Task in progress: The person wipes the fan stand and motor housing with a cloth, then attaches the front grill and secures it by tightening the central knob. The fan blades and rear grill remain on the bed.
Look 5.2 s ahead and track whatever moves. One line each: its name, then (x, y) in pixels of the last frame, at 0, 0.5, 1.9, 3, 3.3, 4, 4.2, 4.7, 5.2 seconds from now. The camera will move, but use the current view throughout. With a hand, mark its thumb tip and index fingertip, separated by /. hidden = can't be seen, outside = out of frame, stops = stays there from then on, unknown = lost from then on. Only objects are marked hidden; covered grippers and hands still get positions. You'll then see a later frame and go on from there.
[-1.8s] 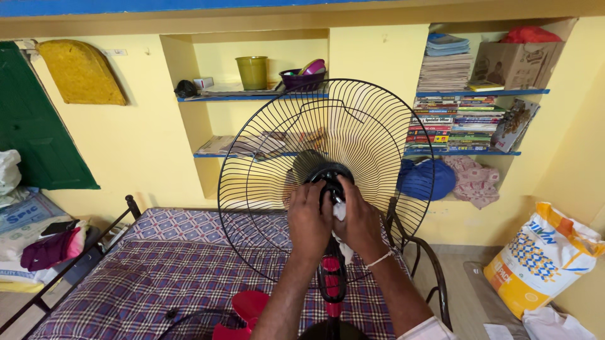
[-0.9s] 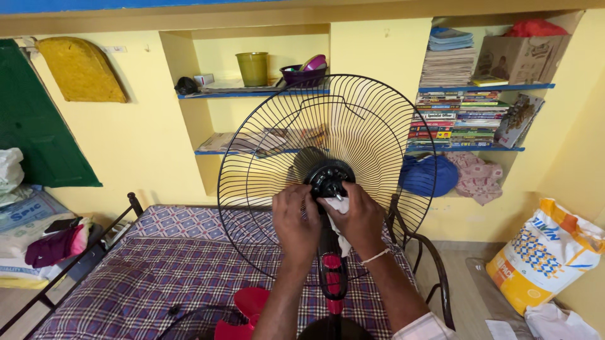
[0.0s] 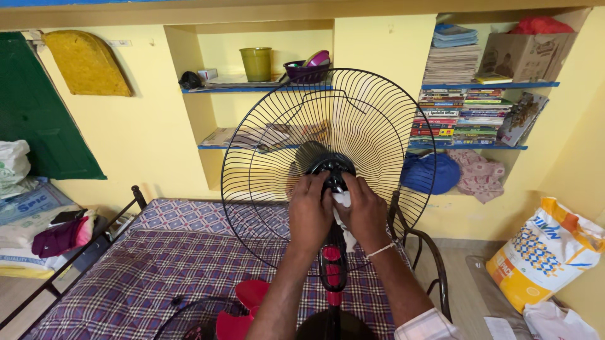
right hand: (333, 200)/(344, 174) (335, 205)/(350, 171) (331, 196)/(343, 168) (328, 184)/(349, 186) (332, 191)/(348, 187) (336, 197)/(343, 168) (335, 195)/(344, 166) (331, 194)/(339, 166) (325, 186)/(343, 173)

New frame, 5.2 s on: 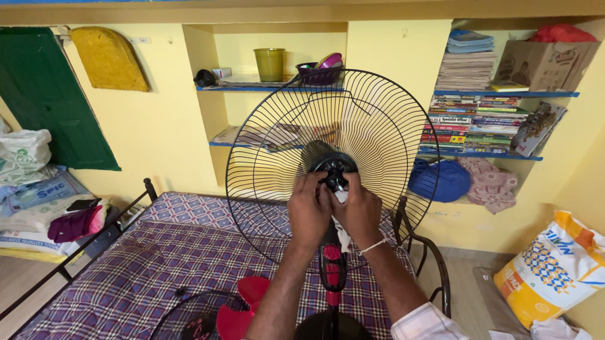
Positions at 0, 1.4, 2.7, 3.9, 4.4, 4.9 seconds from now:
white cloth: (340, 206) (346, 206) (346, 210) (338, 219) (336, 220) (331, 219)
left hand: (323, 186)/(324, 173) (330, 186)/(324, 175) (298, 183)/(289, 167) (264, 216)/(261, 211) stops
right hand: (327, 187)/(345, 175) (336, 195)/(342, 167) (336, 197)/(333, 171) (324, 192)/(340, 168) (323, 184)/(345, 180) (320, 185)/(340, 173)

